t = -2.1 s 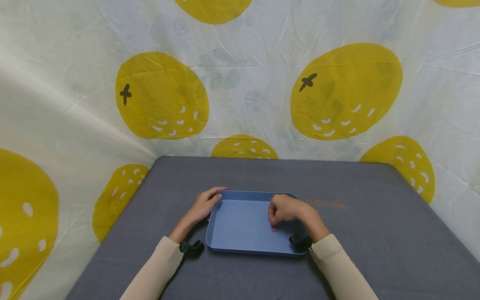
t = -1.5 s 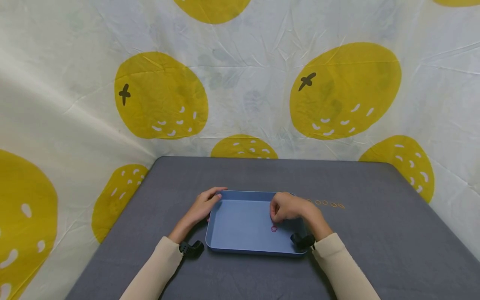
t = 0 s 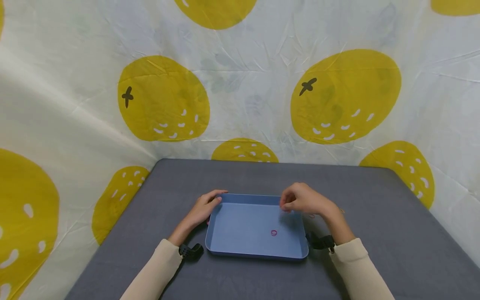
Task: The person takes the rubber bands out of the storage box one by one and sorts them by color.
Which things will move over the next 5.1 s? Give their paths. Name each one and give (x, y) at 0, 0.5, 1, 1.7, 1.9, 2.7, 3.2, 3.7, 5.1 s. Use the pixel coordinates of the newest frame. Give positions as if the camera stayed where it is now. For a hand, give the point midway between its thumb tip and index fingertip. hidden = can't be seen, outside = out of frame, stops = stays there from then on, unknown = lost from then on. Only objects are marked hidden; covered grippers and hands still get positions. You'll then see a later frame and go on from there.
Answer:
red rubber band: (281, 209) (307, 207) (319, 209) (321, 215) stops
right hand: (288, 210) (312, 207) (327, 211) (330, 216) (330, 215) (329, 214) (329, 209) (321, 205) (278, 210)

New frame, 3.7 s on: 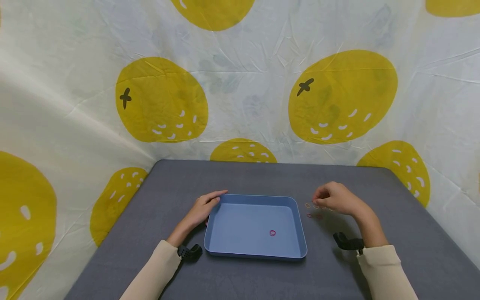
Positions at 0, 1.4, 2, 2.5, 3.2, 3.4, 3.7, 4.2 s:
right hand: (319, 205) (276, 209) (277, 227) (279, 231) (279, 230) (279, 228) (278, 227) (278, 224)

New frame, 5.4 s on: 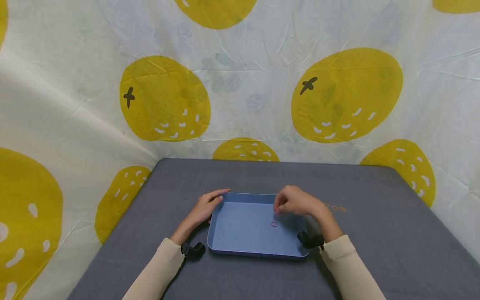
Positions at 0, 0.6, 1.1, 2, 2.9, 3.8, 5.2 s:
red rubber band: (275, 213) (284, 204) (311, 205) (331, 215) stops
right hand: (282, 212) (291, 205) (318, 206) (338, 216) (339, 215) (291, 207) (279, 223)

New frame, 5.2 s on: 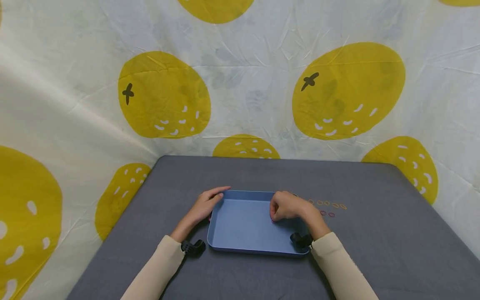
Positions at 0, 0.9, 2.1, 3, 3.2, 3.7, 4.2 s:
red rubber band: (274, 220) (272, 216) (283, 202) (336, 206) (338, 209) (340, 214) hidden
right hand: (279, 220) (278, 216) (289, 203) (344, 208) (347, 211) (349, 214) unknown

